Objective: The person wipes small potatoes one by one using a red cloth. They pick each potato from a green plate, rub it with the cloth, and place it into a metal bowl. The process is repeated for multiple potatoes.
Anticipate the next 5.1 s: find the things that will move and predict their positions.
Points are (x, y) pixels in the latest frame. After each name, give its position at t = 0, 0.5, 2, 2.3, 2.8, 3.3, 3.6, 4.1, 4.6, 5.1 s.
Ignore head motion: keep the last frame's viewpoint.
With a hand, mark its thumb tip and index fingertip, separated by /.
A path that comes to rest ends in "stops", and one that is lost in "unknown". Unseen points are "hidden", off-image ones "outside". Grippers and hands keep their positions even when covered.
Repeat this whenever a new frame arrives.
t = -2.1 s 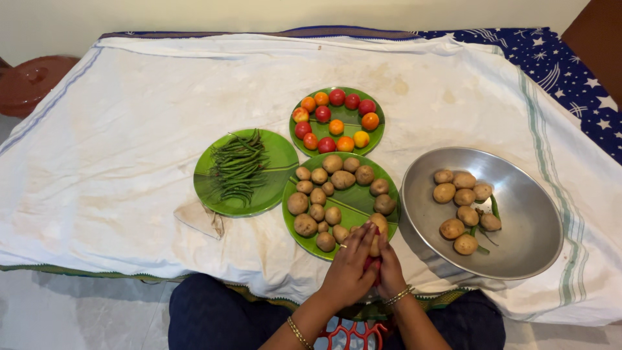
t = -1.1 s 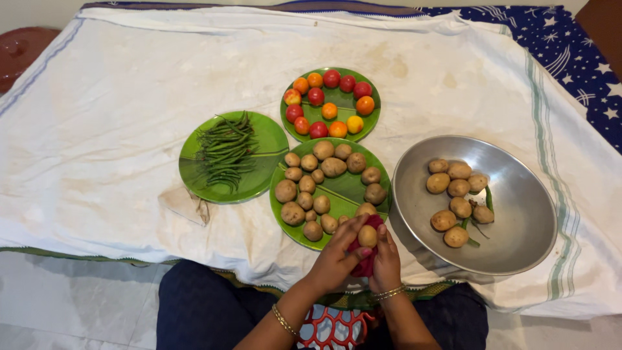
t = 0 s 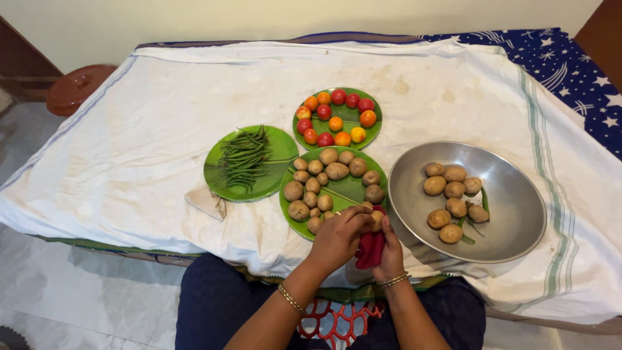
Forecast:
red cloth: (370, 249) (373, 250) (351, 268) (350, 286) (352, 214) (347, 225) (341, 229) (352, 232) (348, 233) (349, 219)
small round potato: (375, 221) (376, 222) hidden hidden (347, 207) (340, 220) (335, 223) (343, 229) stops
left hand: (362, 232)/(370, 222) (364, 232)/(371, 221) (337, 287)/(339, 257) (346, 272)/(348, 257) (344, 220)/(336, 197) (330, 206)/(336, 213) (336, 216)/(330, 222) (341, 235)/(345, 212) (334, 231)/(340, 212) (342, 240)/(340, 214)
right hand: (387, 219)/(370, 211) (388, 222)/(373, 214) (355, 248)/(347, 249) (363, 249)/(349, 249) (363, 192)/(358, 196) (331, 227)/(345, 212) (345, 220)/(344, 212) (352, 218)/(347, 212) (354, 217)/(347, 218) (352, 218)/(351, 210)

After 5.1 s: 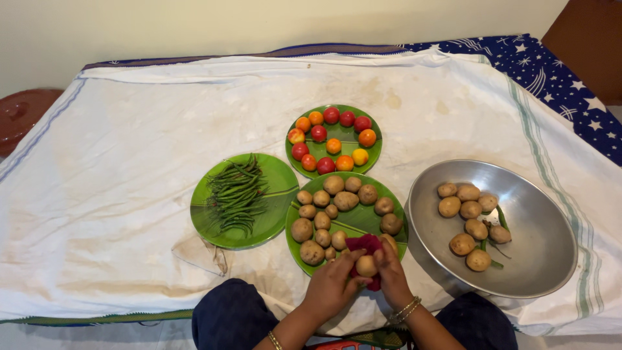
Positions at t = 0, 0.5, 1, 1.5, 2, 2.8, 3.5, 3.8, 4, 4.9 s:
red cloth: (366, 253) (372, 260) (357, 270) (360, 278) (368, 264) (340, 276) (349, 290) (363, 293) (371, 300) (367, 289)
small round potato: (366, 265) (364, 268) (359, 270) (353, 274) (357, 277) (333, 275) (334, 278) (357, 275) (367, 275) (354, 271)
left hand: (369, 282)/(361, 251) (370, 286)/(355, 259) (362, 285)/(342, 278) (362, 278)/(342, 276) (351, 269)/(358, 269) (331, 268)/(336, 275) (329, 286)/(330, 263) (350, 292)/(357, 270) (361, 290)/(362, 268) (358, 287)/(354, 258)
right hand: (372, 252)/(366, 241) (372, 251)/(368, 253) (358, 266)/(351, 256) (359, 266)/(353, 257) (362, 262)/(362, 253) (340, 270)/(339, 261) (346, 272)/(349, 260) (364, 273)/(358, 259) (381, 272)/(365, 262) (369, 268)/(361, 260)

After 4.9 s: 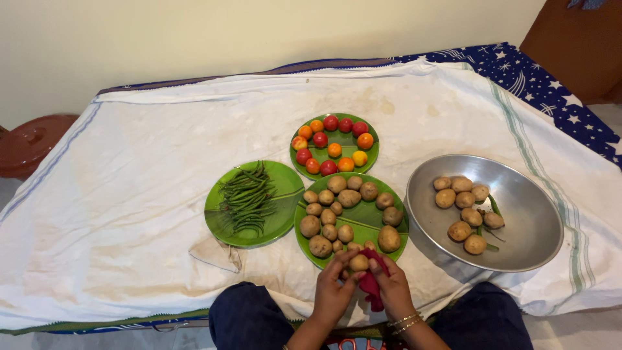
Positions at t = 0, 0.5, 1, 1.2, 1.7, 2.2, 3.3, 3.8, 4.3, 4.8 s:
red cloth: (371, 281) (370, 290) (382, 288) (395, 290) (392, 248) (397, 264) (395, 251) (392, 254) (385, 249) (381, 249)
small round potato: (359, 263) (361, 265) (377, 265) (398, 259) (385, 229) (394, 240) (356, 219) (351, 220) (346, 221) (342, 222)
small oval potato: (494, 221) (494, 221) (494, 221) (494, 221) (494, 221) (494, 221) (494, 221) (494, 221) (494, 221) (440, 230)
left hand: (362, 276)/(357, 250) (366, 278)/(360, 248) (377, 274)/(380, 253) (396, 269)/(399, 246) (385, 240)/(390, 215) (397, 251)/(395, 226) (357, 228)/(355, 211) (348, 227)/(341, 216) (354, 216)/(349, 202) (492, 226)/(495, 217)
right hand: (372, 261)/(364, 255) (369, 260)/(356, 254) (389, 258)/(370, 248) (405, 254)/(384, 247) (399, 228)/(391, 222) (405, 237)/(391, 230) (397, 239)/(395, 234) (395, 242)/(392, 239) (387, 239)/(384, 236) (379, 241)/(375, 239)

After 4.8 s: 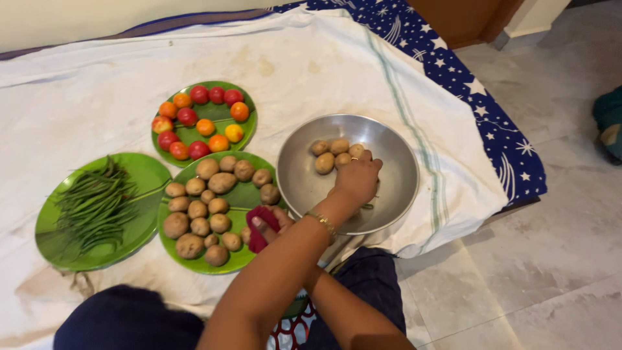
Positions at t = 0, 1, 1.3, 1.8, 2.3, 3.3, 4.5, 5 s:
red cloth: (260, 227) (259, 240) (243, 250) (256, 264) (256, 258) (248, 258) (245, 264) (252, 265)
small oval potato: (315, 198) (194, 243) (220, 240) (243, 245) (233, 245) (230, 238) (225, 237) (232, 242)
left hand: (371, 180)/(374, 170) (190, 245)/(201, 228) (223, 254)/(216, 227) (233, 261)/(233, 232) (230, 259)/(225, 234) (222, 253)/(219, 223) (224, 246)/(218, 228) (241, 253)/(233, 225)
right hand: (254, 220)/(256, 216) (253, 232)/(254, 225) (245, 234)/(243, 223) (246, 243)/(246, 232) (250, 238)/(245, 237) (240, 240)/(239, 237) (241, 234)/(234, 230) (246, 229)/(233, 229)

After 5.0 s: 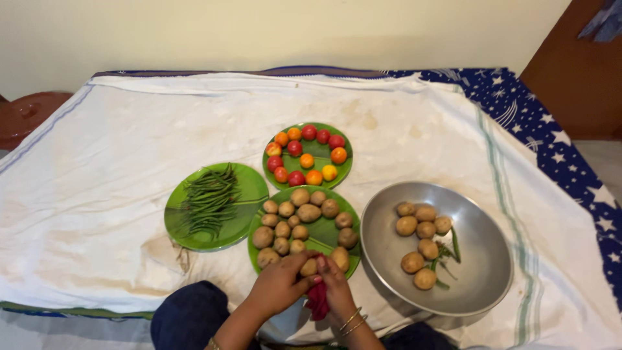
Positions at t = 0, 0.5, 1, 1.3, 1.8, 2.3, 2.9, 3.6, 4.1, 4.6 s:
red cloth: (318, 296) (307, 258) (329, 291) (328, 296) (330, 292) (310, 273) (293, 281) (302, 293) (294, 277) (302, 317)
small oval potato: (309, 267) (319, 267) (328, 268) (330, 265) (321, 264) (302, 262) (288, 261) (295, 275) (285, 271) (292, 280)
left hand: (318, 280)/(315, 252) (339, 284)/(318, 250) (336, 278)/(327, 250) (338, 279)/(328, 250) (325, 266)/(326, 253) (293, 253)/(305, 247) (275, 254)/(294, 249) (286, 290)/(289, 264) (282, 278)/(288, 258) (282, 300)/(283, 271)
right hand: (323, 260)/(310, 255) (332, 256)/(314, 253) (337, 248)/(325, 249) (335, 262)/(324, 253) (336, 262)/(328, 259) (306, 260)/(313, 253) (286, 263)/(294, 259) (289, 271)/(305, 264) (289, 265)/(300, 268) (288, 280)/(295, 273)

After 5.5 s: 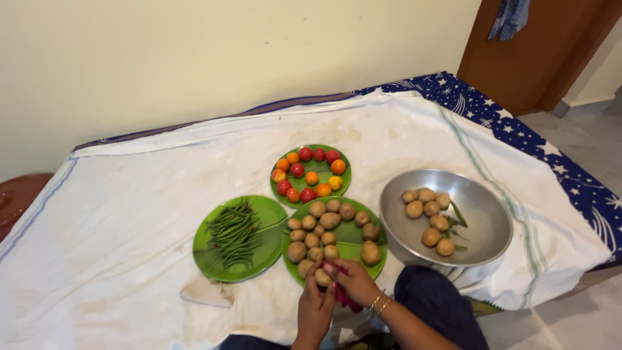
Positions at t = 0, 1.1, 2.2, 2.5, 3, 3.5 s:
red cloth: (345, 295) (359, 279) (360, 285) (357, 279) (361, 277) (358, 281)
small oval potato: (323, 276) (352, 260) (347, 260) (345, 259) (351, 259) (347, 263)
left hand: (333, 284)/(319, 263) (352, 261)/(351, 240) (353, 263)/(346, 248) (356, 263)/(340, 241) (356, 259)/(349, 240) (349, 260)/(348, 245)
right hand: (326, 268)/(322, 268) (358, 250)/(347, 246) (357, 249)/(345, 254) (358, 249)/(346, 247) (360, 246)/(349, 248) (353, 251)/(343, 255)

